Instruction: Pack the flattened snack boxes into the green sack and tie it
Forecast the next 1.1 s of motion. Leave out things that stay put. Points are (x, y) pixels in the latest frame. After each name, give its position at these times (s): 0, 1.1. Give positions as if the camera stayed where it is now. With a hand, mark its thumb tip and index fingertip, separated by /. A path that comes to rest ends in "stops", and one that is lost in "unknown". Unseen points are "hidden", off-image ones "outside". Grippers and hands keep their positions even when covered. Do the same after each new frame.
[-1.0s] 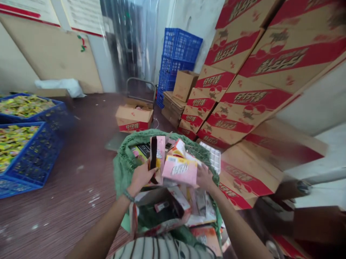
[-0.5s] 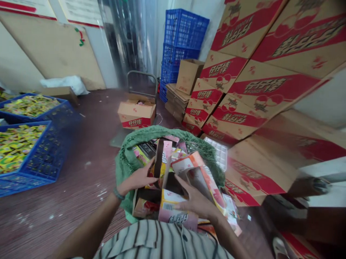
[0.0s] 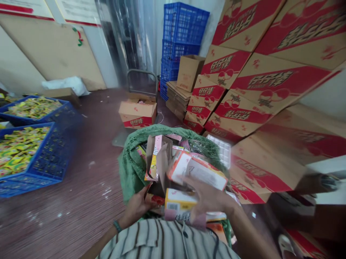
right hand: (187, 214)/(177, 177) (185, 156)/(183, 155)

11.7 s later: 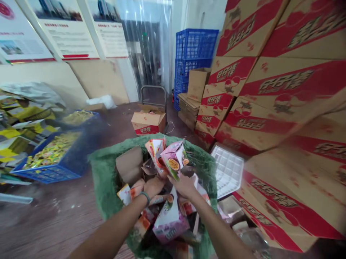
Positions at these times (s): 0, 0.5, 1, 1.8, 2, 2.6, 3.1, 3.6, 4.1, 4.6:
green woven sack: (157, 196) (157, 196) (168, 184) (157, 170) (157, 170) (155, 173) (155, 170) (155, 168) (154, 182) (154, 182)
purple and white snack box: (174, 158) (181, 162) (184, 166) (154, 159) (156, 158) (157, 154) (158, 166) (163, 171) (161, 158) (167, 154)
left hand: (164, 178)/(164, 181) (175, 188)/(171, 182) (140, 141)/(137, 143) (139, 119)/(138, 123) (130, 121)/(131, 124) (135, 127)/(131, 126) unknown
right hand: (170, 175)/(174, 172) (182, 182)/(179, 182) (185, 183)/(183, 175) (161, 171)/(152, 159) (164, 166)/(154, 157) (153, 143)/(156, 138) (148, 159)/(149, 151) (159, 164)/(161, 159) (151, 154)/(156, 150) (169, 172)/(176, 161)

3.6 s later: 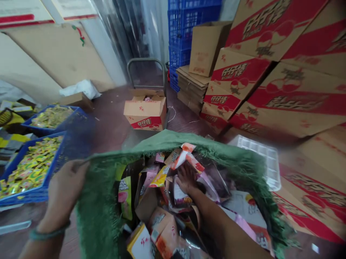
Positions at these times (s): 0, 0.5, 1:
green woven sack: (178, 198) (180, 218) (180, 218)
purple and white snack box: (184, 189) (182, 177) (194, 177)
left hand: (85, 160)/(81, 163) (171, 195)/(158, 173) (176, 197)/(174, 178)
right hand: (176, 179)/(177, 170) (170, 180)/(171, 166) (207, 211)/(210, 184)

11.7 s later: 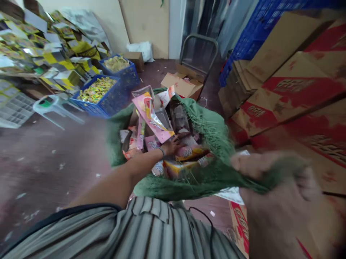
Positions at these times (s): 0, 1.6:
left hand: (178, 154)/(186, 147) (139, 114)/(136, 109)

